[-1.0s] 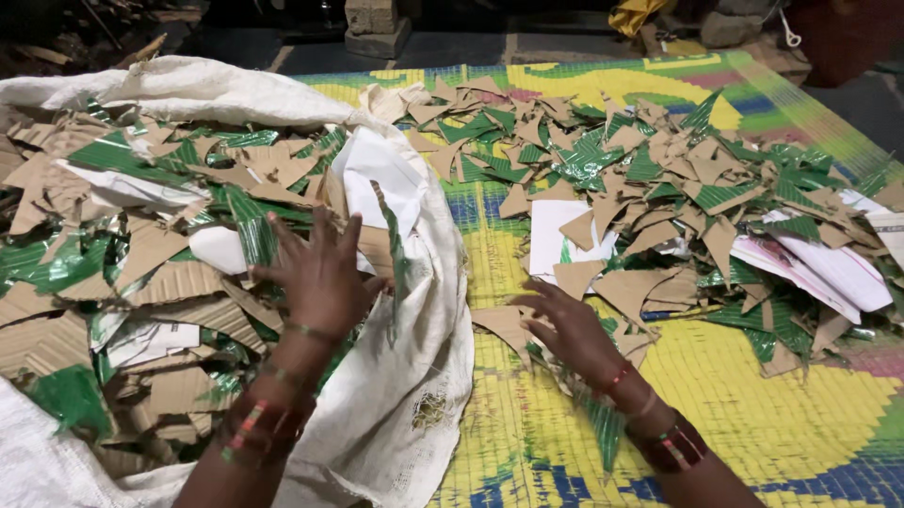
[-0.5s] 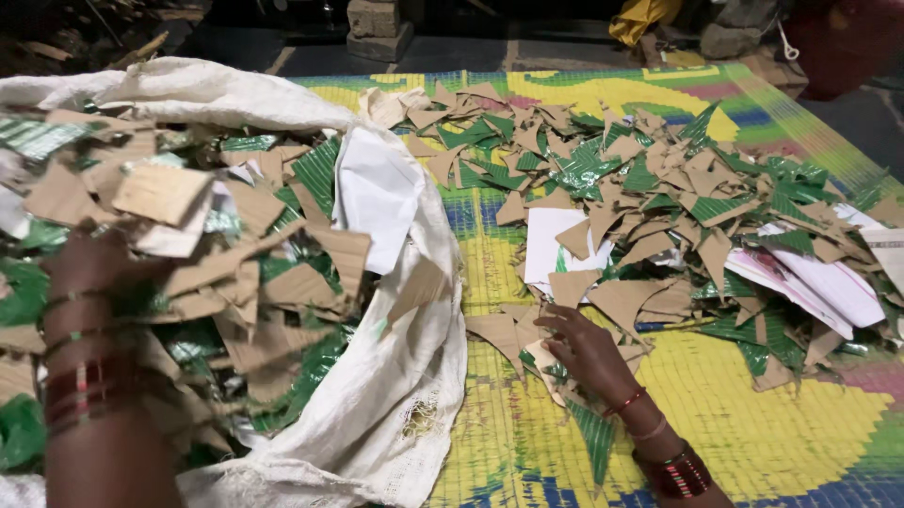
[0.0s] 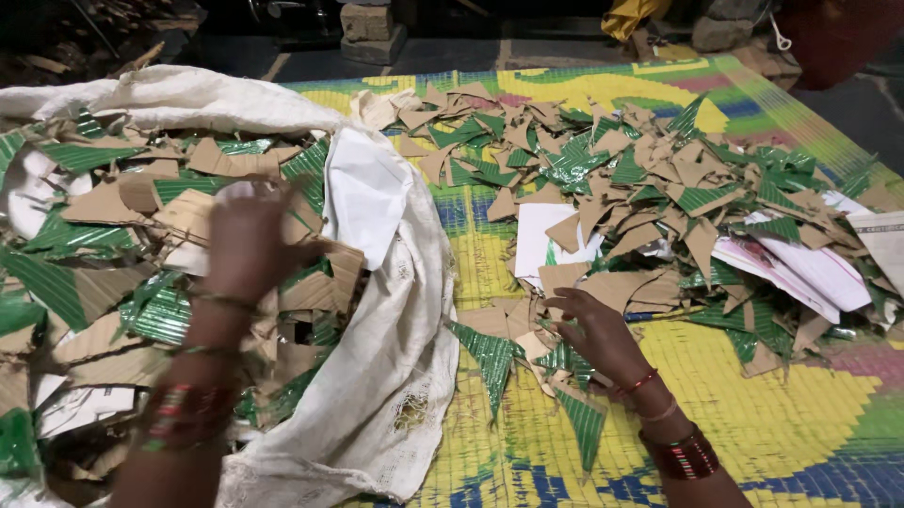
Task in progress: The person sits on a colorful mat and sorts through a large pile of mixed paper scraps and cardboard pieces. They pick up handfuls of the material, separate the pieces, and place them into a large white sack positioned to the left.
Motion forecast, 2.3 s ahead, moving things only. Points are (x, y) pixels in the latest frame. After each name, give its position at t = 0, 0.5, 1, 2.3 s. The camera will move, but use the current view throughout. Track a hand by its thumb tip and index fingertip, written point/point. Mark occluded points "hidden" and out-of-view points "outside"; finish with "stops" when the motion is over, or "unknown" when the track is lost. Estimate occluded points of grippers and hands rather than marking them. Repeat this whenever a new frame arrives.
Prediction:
creased bluish-white paper: (366, 192) (275, 202) (345, 173) (367, 180)
white paper sheet with green mark: (551, 243) (551, 243) (551, 243) (527, 219)
bunch of brown and green cardboard scraps: (162, 261) (187, 251) stops
left hand: (330, 254)/(303, 181) (276, 244)/(273, 211) (428, 223)/(424, 159) (497, 243)/(490, 244)
right hand: (557, 329)/(550, 304) (558, 339)/(551, 321) (591, 318)/(587, 296) (618, 318)/(619, 295)

